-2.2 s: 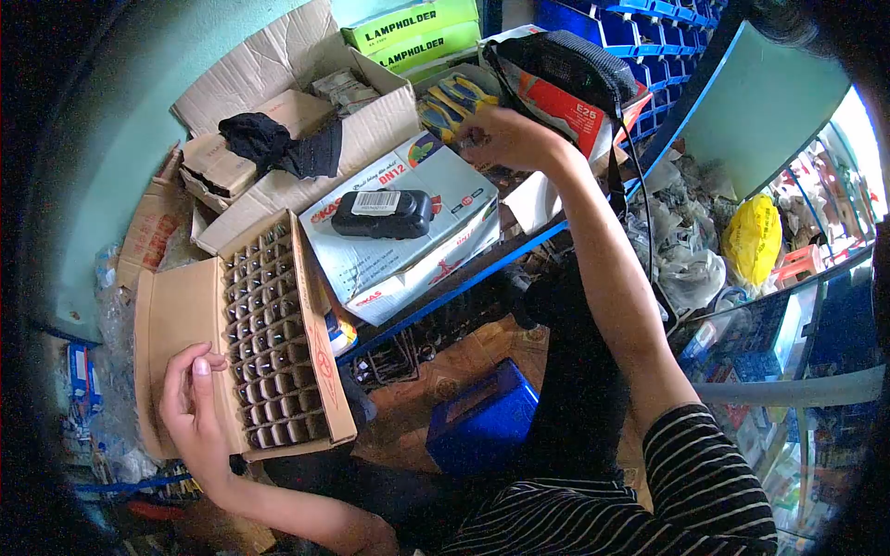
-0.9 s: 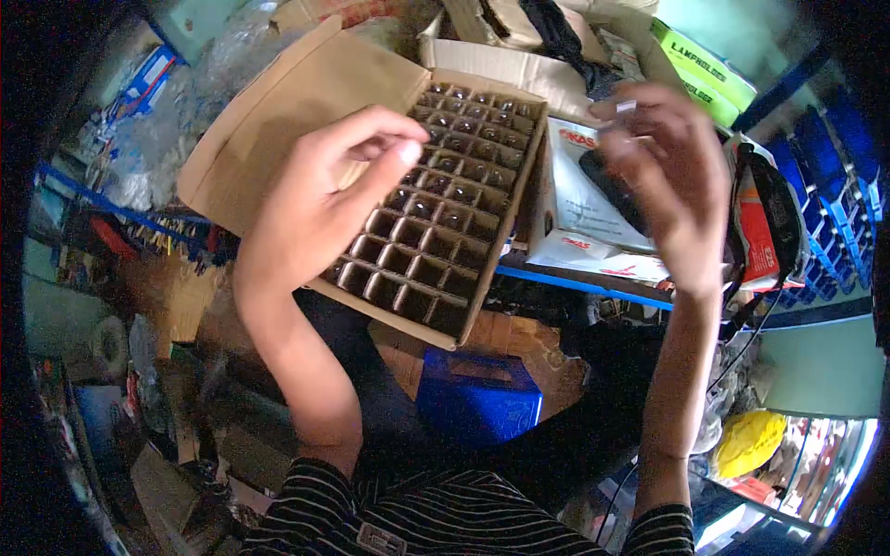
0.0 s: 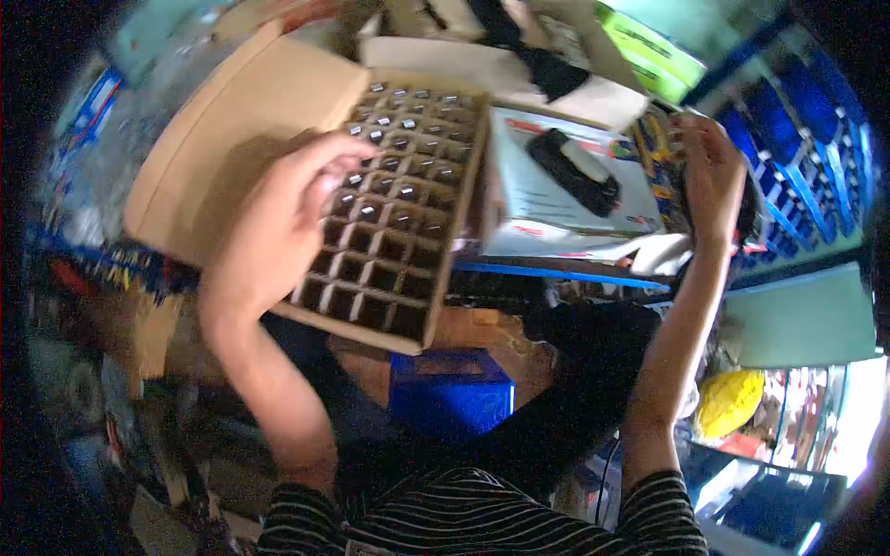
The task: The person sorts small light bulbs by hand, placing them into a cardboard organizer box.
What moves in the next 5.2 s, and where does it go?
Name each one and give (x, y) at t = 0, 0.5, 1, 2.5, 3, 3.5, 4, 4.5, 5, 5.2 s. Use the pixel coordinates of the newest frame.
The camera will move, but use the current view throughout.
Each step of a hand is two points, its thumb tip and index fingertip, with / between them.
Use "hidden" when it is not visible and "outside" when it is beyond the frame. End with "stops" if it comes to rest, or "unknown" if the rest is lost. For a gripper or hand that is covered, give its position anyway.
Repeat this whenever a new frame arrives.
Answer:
bunch of small clear bulbs with brass bases: hidden hidden hidden (456, 149) (400, 181) (365, 187) (355, 189) (359, 201) (365, 215) (366, 219)
small clear light bulb: hidden hidden hidden (352, 142) (307, 216) hidden hidden hidden hidden hidden
left hand: (338, 177)/(363, 155) (373, 150)/(377, 134) (350, 131)/(352, 94) (352, 177)/(348, 132) (312, 227)/(277, 235) (323, 228)/(279, 249) (319, 202)/(301, 208) (298, 162)/(284, 178) (286, 148)/(282, 167) (292, 143)/(292, 158)
right hand: (686, 121)/(678, 117) (662, 190)/(670, 185) (642, 210)/(639, 201) (441, 32)/(410, 68) (346, 111)/(355, 113) (326, 146)/(332, 148) (331, 222)/(331, 203) (333, 240)/(334, 221) (300, 179)/(313, 173) (321, 154)/(321, 160)

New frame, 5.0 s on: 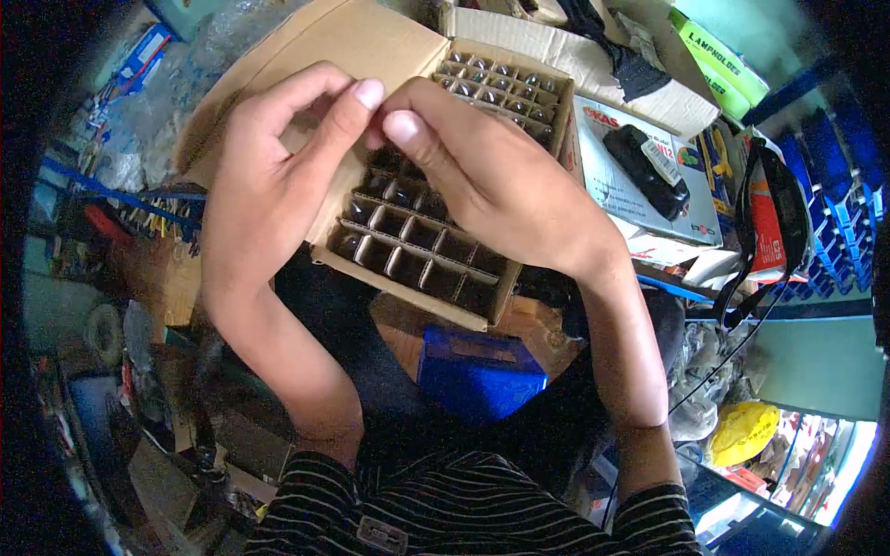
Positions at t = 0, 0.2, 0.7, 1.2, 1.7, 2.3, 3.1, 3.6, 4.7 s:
bunch of small clear bulbs with brass bases: (455, 176) (456, 180) (472, 197) (452, 216) (728, 160) hidden hidden hidden hidden
left hand: (380, 92)/(367, 114) (390, 86)/(381, 106) (390, 90)/(381, 109) (378, 111)/(380, 95) (390, 96)/(388, 109) (396, 72)/(392, 93) (359, 75)/(358, 101) (374, 75)/(373, 99) (416, 82)/(398, 101)
right hand: (394, 125)/(401, 125) (419, 105)/(411, 113) (431, 108)/(395, 127) (441, 80)/(381, 147) (763, 97)/(728, 89) (735, 230)/(737, 227) (704, 235)/(713, 238) (698, 240)/(707, 228) (735, 192)/(739, 195)

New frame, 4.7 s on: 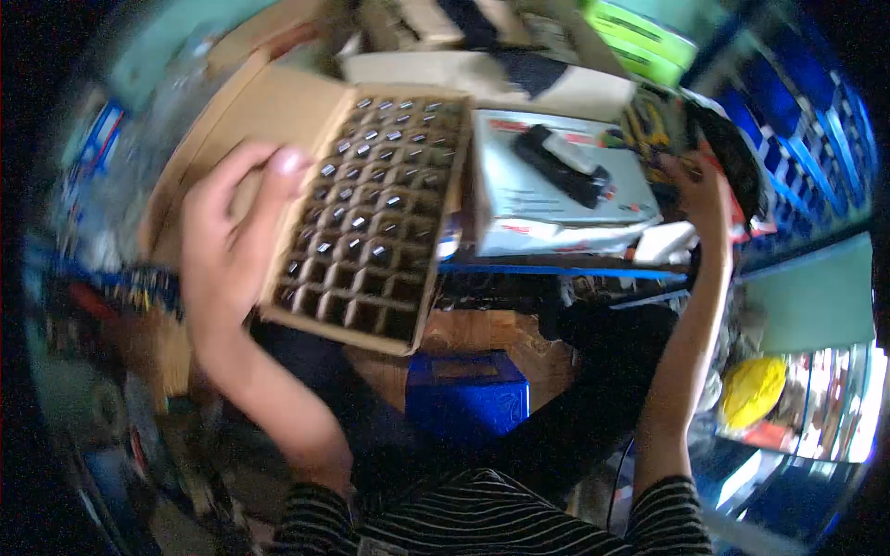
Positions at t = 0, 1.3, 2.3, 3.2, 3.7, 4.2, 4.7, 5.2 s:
bunch of small clear bulbs with brass bases: hidden (329, 230) (334, 236) (346, 235) (329, 230) (360, 221) (355, 247) hidden
small clear light bulb: hidden (295, 238) (323, 252) hidden hidden hidden hidden hidden
left hand: (295, 157)/(294, 173) (305, 258)/(296, 240) (331, 269)/(320, 218) (356, 284)/(335, 215) (362, 269)/(345, 214) (366, 296)/(350, 268) (375, 292)/(364, 264) (328, 253)/(324, 245)
right hand: (666, 160)/(676, 162) (336, 258)/(327, 220) (251, 177)/(277, 202) (283, 133)/(301, 184) (259, 157)/(303, 205) (322, 90)/(331, 162) (295, 138)/(321, 232) (307, 193)/(331, 258)

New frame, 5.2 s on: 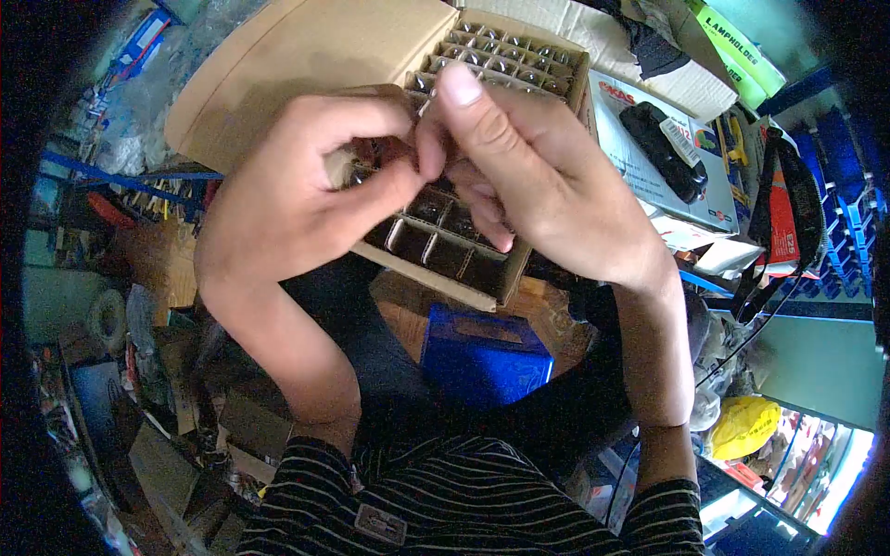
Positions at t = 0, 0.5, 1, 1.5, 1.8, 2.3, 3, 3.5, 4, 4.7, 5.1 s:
small clear light bulb: hidden hidden hidden hidden hidden hidden hidden (606, 322) (550, 191) (393, 226) (391, 230)
left hand: (427, 168)/(421, 158) (463, 136)/(467, 123) (543, 214)/(529, 198) (636, 392)/(636, 392) (626, 378)/(615, 378) (600, 319)/(612, 341) (582, 292)/(614, 310) (585, 286)/(617, 301) (590, 258)/(603, 314) (562, 265)/(573, 317) (556, 265)/(565, 317)
right hand: (458, 73)/(435, 175) (684, 41)/(637, 45) (741, 159)/(737, 142) (708, 223)/(703, 204) (707, 220)/(699, 214) (759, 227)/(758, 232) (596, 355)/(594, 339) (599, 363)/(578, 342) (476, 246)/(442, 184) (383, 267)/(354, 200) (370, 280)/(347, 211)

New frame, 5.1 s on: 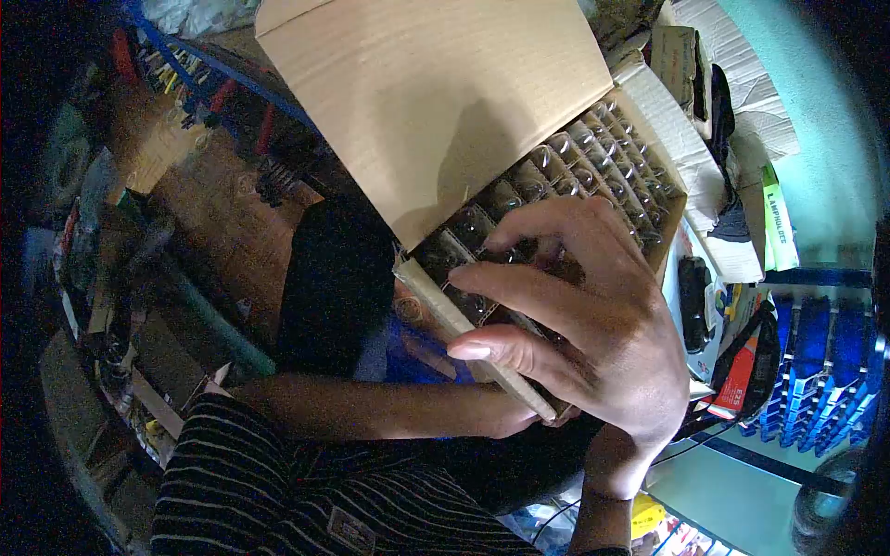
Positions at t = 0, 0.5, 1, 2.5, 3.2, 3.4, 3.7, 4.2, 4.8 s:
small clear light bulb: hidden hidden (609, 404) (493, 329) (493, 329) (493, 329) (493, 329) (493, 329) hidden
small clear light bulb: hidden hidden hidden hidden (610, 405) (665, 397) (566, 369) (529, 352) (529, 352)
left hand: (568, 362)/(555, 408) (571, 360)/(558, 406) (609, 364)/(582, 426) (572, 349)/(585, 389) (575, 340)/(598, 373) (556, 338)/(577, 364) (560, 349)/(573, 373) (563, 349)/(563, 373) (583, 340)/(573, 359)
right hand: (465, 369)/(470, 279) (612, 508)/(613, 457) (602, 425)/(618, 401) (599, 475)/(605, 421) (601, 439)/(602, 402) (605, 456)/(672, 359) (534, 424)/(566, 352) (536, 428)/(560, 336) (753, 326)/(755, 318)

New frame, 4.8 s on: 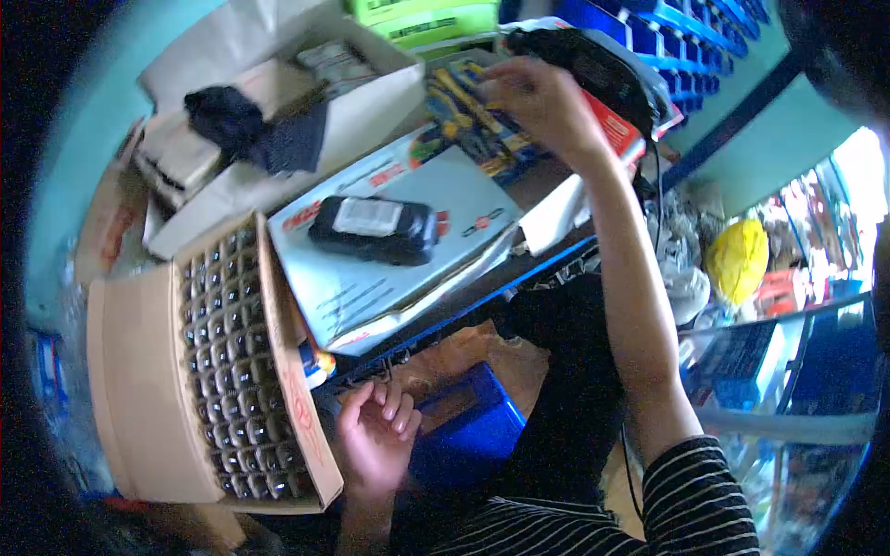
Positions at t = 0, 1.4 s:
left hand: (364, 382)/(377, 401) (381, 371)/(393, 388)
right hand: (484, 92)/(487, 77) (289, 285)/(269, 204)

